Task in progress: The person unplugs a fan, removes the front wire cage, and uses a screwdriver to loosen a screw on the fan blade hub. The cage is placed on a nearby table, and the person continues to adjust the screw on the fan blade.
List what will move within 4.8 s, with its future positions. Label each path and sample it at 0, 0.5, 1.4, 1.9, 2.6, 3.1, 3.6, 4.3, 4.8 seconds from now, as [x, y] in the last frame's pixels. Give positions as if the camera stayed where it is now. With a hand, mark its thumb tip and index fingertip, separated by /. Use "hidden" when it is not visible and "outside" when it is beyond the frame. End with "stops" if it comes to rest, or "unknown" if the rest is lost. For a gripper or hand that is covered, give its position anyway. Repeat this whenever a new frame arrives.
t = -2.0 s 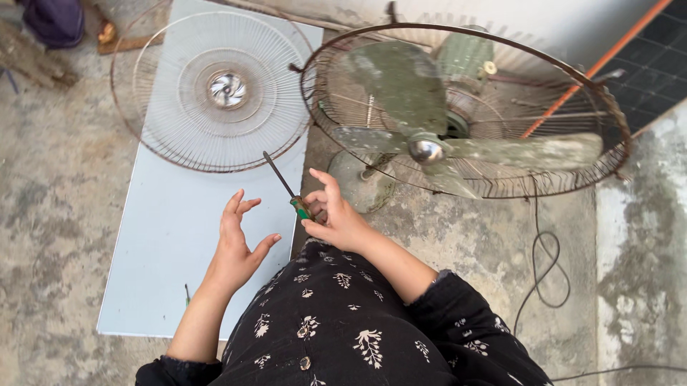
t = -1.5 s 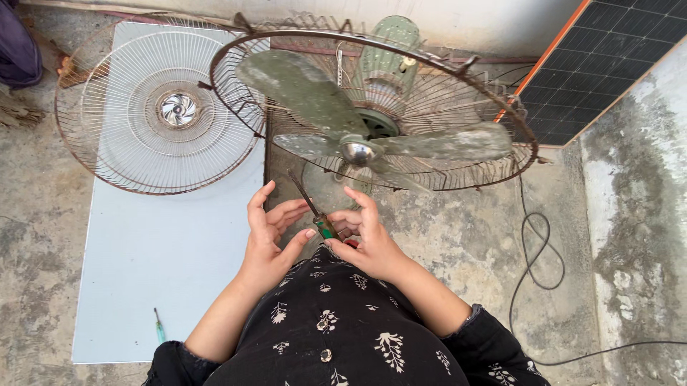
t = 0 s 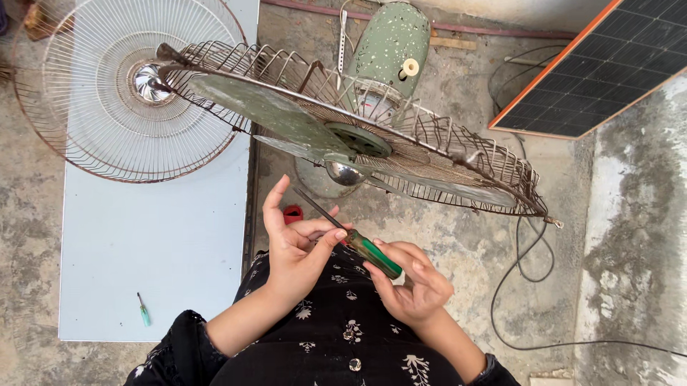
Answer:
green-handled screwdriver: [352, 236] [388, 192] [387, 159] [382, 161] [385, 160] stops
left hand: [340, 232]/[288, 180] [336, 212]/[291, 173] [337, 208]/[289, 170] [339, 209]/[300, 167] [341, 215]/[301, 169] [341, 216]/[303, 169] [337, 215]/[298, 167] stops
right hand: [368, 266]/[419, 260] [391, 220]/[437, 225] [387, 171]/[413, 162] [385, 169]/[409, 157] [388, 168]/[405, 159] [387, 171]/[405, 162] [390, 165]/[408, 159] [393, 166]/[411, 154] [393, 162]/[412, 149]

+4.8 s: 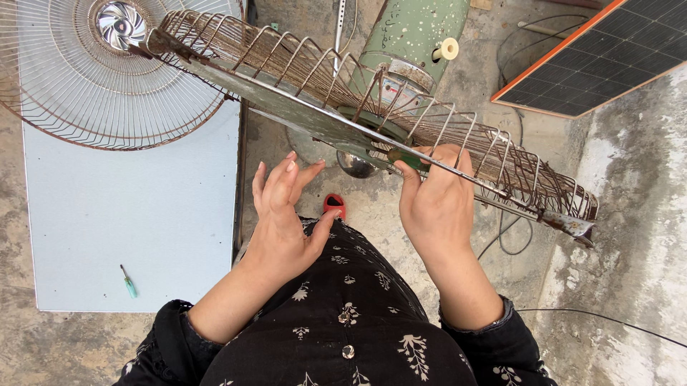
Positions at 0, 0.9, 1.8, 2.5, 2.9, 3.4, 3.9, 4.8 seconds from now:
green-handled screwdriver: [397, 158] [395, 158] [390, 160] [392, 156] [396, 156] [393, 161] [387, 164] [359, 170]
left hand: [335, 211]/[296, 165] [333, 212]/[295, 165] [336, 213]/[301, 166] [337, 213]/[302, 163] [336, 211]/[303, 162] [334, 212]/[305, 159] [305, 187]/[284, 153] [316, 159]/[320, 159]
right hand: [401, 162]/[424, 152] [390, 160]/[410, 140] [392, 170]/[399, 147] [393, 164]/[401, 132] [404, 168]/[411, 133] [408, 170]/[410, 137] [397, 168]/[413, 138] [389, 181]/[378, 152]

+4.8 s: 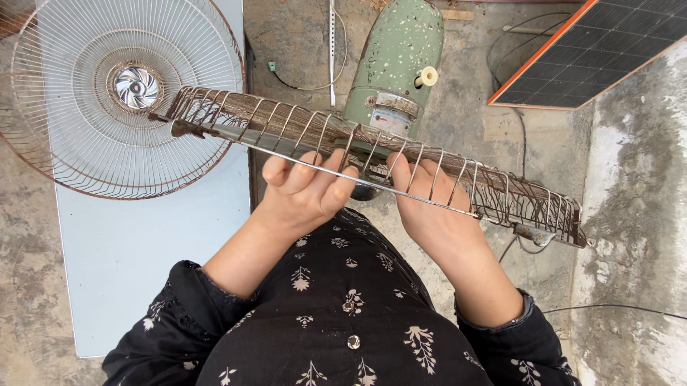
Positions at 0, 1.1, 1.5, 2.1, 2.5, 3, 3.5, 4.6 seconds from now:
green-handled screwdriver: [384, 175] [397, 187] [396, 185] [402, 179] [407, 184] [406, 187] [407, 185] [394, 188]
left hand: [344, 170]/[349, 167] [348, 180]/[360, 168] [348, 174]/[362, 167] [342, 169]/[359, 167] [339, 171]/[359, 164] [338, 172]/[360, 163] [338, 172]/[358, 161] [347, 175]/[372, 165]
right hand: [414, 182]/[400, 155] [416, 186]/[413, 161] [396, 196]/[407, 169] [413, 189]/[423, 177] [416, 193]/[428, 179] [416, 193]/[434, 178] [418, 190]/[432, 173] [405, 203]/[396, 158]

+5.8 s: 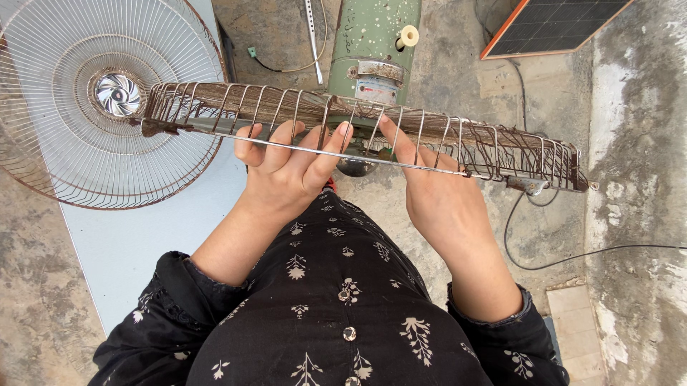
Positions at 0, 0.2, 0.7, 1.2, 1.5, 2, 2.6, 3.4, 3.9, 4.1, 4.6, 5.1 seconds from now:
right hand: [417, 173]/[390, 120] [394, 172]/[393, 118] [413, 167]/[392, 118] [399, 167]/[392, 120] [406, 167]/[388, 122] [402, 168]/[381, 129] [400, 169]/[379, 134] [400, 167]/[386, 128] [388, 165]/[393, 126] [393, 166]/[395, 126] [407, 168]/[419, 122] [399, 163]/[423, 120]

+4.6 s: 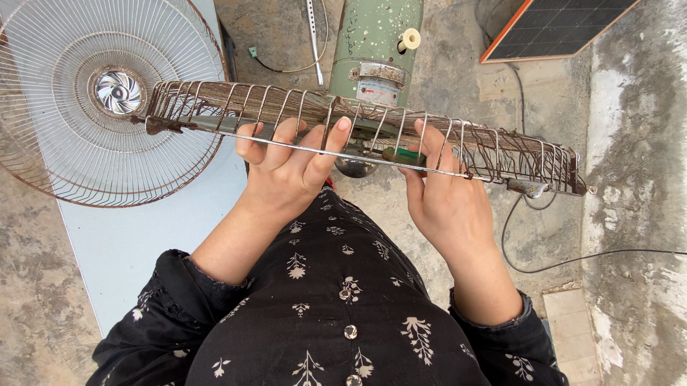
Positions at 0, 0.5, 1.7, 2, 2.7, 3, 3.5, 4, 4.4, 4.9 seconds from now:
green-handled screwdriver: [394, 154] [395, 153] [389, 153] [390, 152] [388, 151] [386, 152] [383, 151] [373, 149] [374, 149] [380, 151]
right hand: [407, 169]/[421, 124] [400, 164]/[425, 122] [390, 158]/[422, 120] [391, 163]/[413, 124] [413, 172]/[396, 126] [410, 168]/[395, 124] [379, 160]/[395, 121] [394, 169]/[376, 146] [388, 168]/[383, 137] [378, 172]/[385, 129]

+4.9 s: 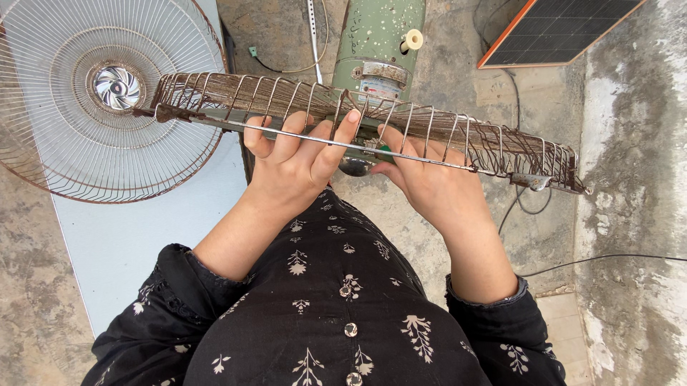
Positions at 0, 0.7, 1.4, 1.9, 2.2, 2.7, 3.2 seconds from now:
right hand: [378, 170]/[386, 128] [389, 163]/[392, 128] [390, 162]/[391, 127] [388, 162]/[389, 126] [382, 163]/[388, 122] [390, 166]/[375, 141] [420, 170]/[384, 141]

